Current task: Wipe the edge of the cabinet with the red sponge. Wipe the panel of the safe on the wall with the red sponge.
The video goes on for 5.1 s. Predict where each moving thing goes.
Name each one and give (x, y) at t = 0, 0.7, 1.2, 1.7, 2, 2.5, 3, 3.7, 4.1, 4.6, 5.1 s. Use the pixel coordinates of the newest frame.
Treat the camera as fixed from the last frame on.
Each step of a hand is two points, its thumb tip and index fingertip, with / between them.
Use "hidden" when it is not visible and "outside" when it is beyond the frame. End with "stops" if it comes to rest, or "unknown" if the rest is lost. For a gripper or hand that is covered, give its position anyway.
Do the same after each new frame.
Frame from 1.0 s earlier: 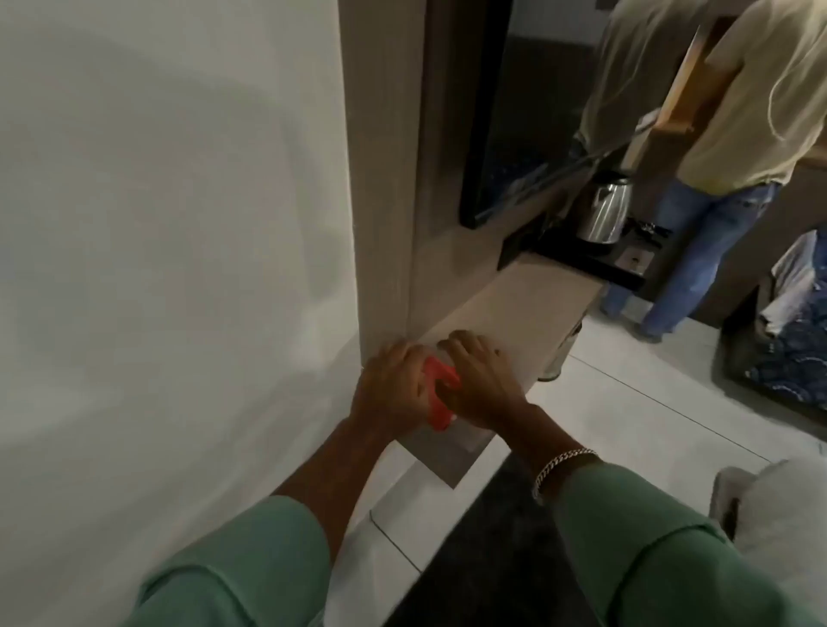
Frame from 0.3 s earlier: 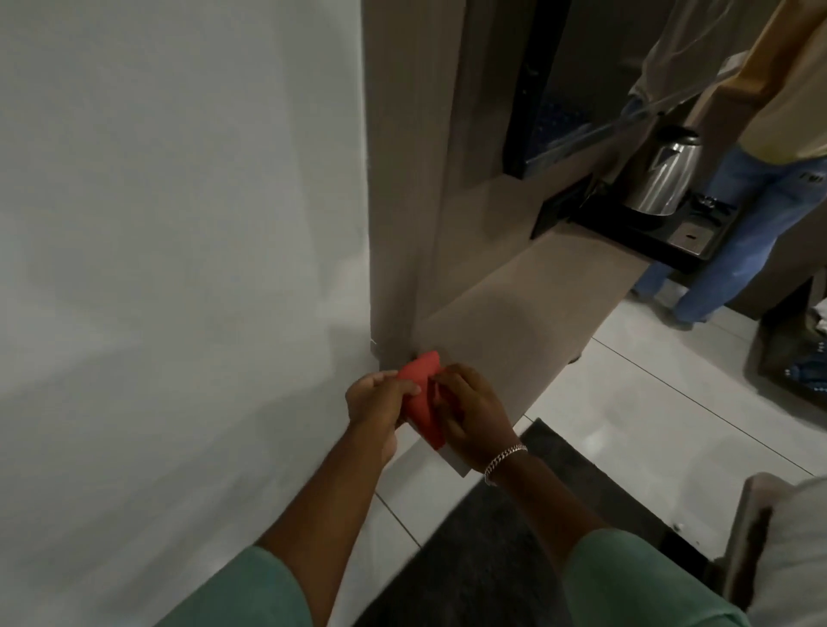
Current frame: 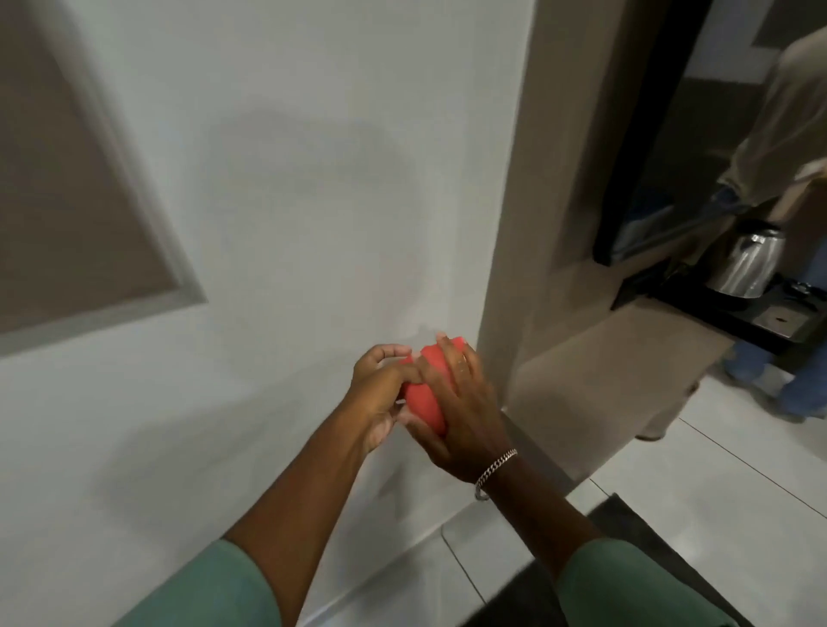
red sponge: (432, 384) outside outside outside outside outside outside outside outside outside outside
right hand: (402, 409)/(417, 358) outside outside outside outside outside outside outside outside outside outside

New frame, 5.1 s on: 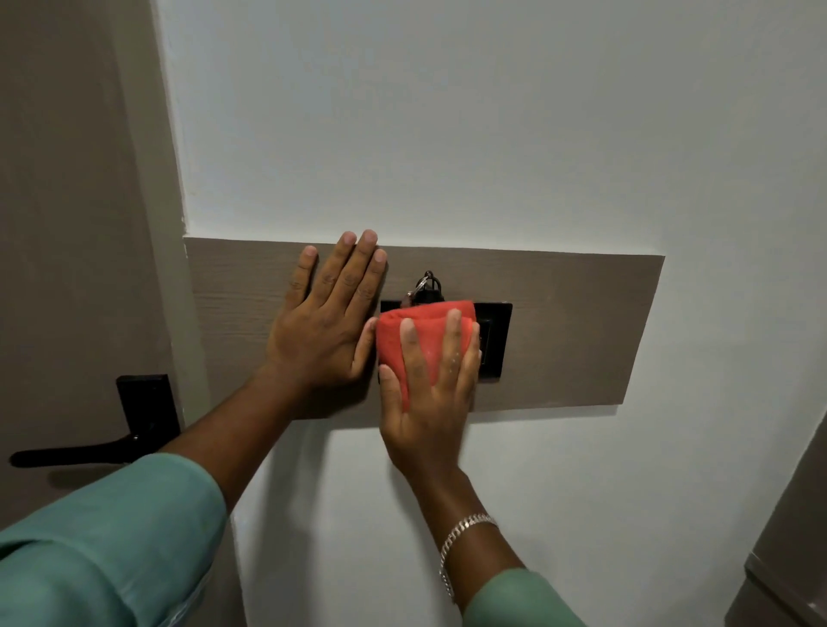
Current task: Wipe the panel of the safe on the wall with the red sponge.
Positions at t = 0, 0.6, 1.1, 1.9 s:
red sponge: (426, 346) (470, 343) (473, 350) (606, 454)
left hand: (374, 311)/(373, 246) (375, 315)/(374, 248) (372, 344)/(356, 268) (599, 434)/(585, 422)
right hand: (392, 369)/(419, 325) (450, 340)/(476, 304) (443, 358)/(469, 314) (615, 449)/(632, 419)

